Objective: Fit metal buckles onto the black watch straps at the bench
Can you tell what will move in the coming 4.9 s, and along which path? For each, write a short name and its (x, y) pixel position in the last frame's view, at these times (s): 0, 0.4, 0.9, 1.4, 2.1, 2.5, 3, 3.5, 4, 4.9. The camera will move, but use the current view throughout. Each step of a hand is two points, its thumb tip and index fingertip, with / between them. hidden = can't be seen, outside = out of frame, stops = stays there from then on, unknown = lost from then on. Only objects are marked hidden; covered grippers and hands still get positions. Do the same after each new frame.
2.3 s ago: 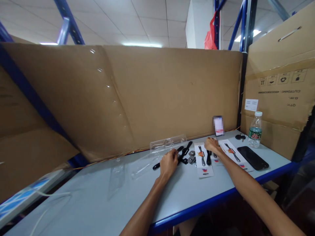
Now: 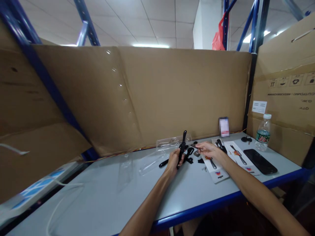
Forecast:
black watch with strap: (182, 147) (185, 147) (186, 148) (189, 149) (181, 149) (181, 149) (184, 149) (189, 151) (192, 155) (188, 152)
white watch packaging card: (214, 165) (214, 165) (214, 165) (214, 165) (214, 165) (215, 159) stops
left hand: (182, 147)/(184, 151) (185, 147)/(184, 152) (185, 146)/(184, 154) (191, 149)/(189, 154) (183, 149)/(180, 154) (183, 149)/(180, 154) (185, 149)/(182, 154) (189, 152)/(186, 156) (193, 156)/(189, 159) (191, 152)/(185, 157)

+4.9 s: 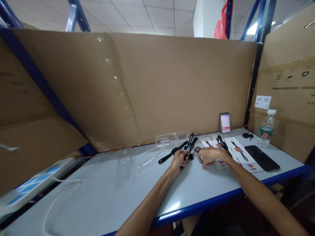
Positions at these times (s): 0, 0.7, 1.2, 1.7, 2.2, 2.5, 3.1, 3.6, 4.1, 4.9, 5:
black watch with strap: (188, 148) (192, 149) (192, 151) (191, 152) (191, 154) (192, 155) stops
small metal buckle: (204, 167) (194, 144) (190, 148) hidden hidden hidden hidden hidden hidden hidden hidden
left hand: (191, 148)/(186, 153) (194, 149)/(189, 154) (195, 151)/(191, 154) (194, 151)/(190, 153) (195, 154)/(192, 155) (196, 155)/(192, 156) (195, 156)/(192, 155) stops
right hand: (203, 169)/(203, 164) (193, 142)/(194, 143) (189, 145)/(191, 147) (190, 148)/(190, 150) (191, 150)/(190, 152) (192, 149)/(192, 154) (193, 150)/(189, 152) (193, 151)/(189, 150) (193, 150)/(190, 151) (190, 149)/(195, 153) (189, 149)/(195, 154)

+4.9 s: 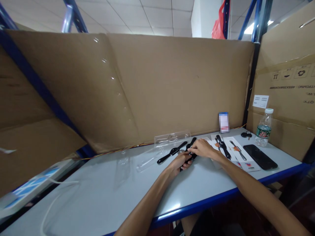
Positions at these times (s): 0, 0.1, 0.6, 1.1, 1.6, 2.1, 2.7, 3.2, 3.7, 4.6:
black watch with strap: (191, 156) (191, 156) (191, 156) (191, 156) (191, 157) (191, 156) (191, 157) (190, 155) (187, 143) (213, 147)
left hand: (193, 157)/(191, 156) (193, 157)/(191, 155) (192, 157)/(191, 155) (192, 157)/(192, 156) (193, 158)/(191, 156) (193, 157)/(191, 155) (194, 157)/(193, 156) (193, 155)/(193, 153) (187, 146)/(187, 145) (173, 154)/(174, 151)
right hand: (188, 149)/(194, 153) (188, 149)/(193, 153) (188, 149)/(193, 153) (188, 149)/(193, 152) (188, 150)/(193, 153) (188, 149)/(192, 152) (191, 151)/(192, 151) (190, 149)/(192, 149) (191, 139)/(191, 145) (213, 140)/(212, 141)

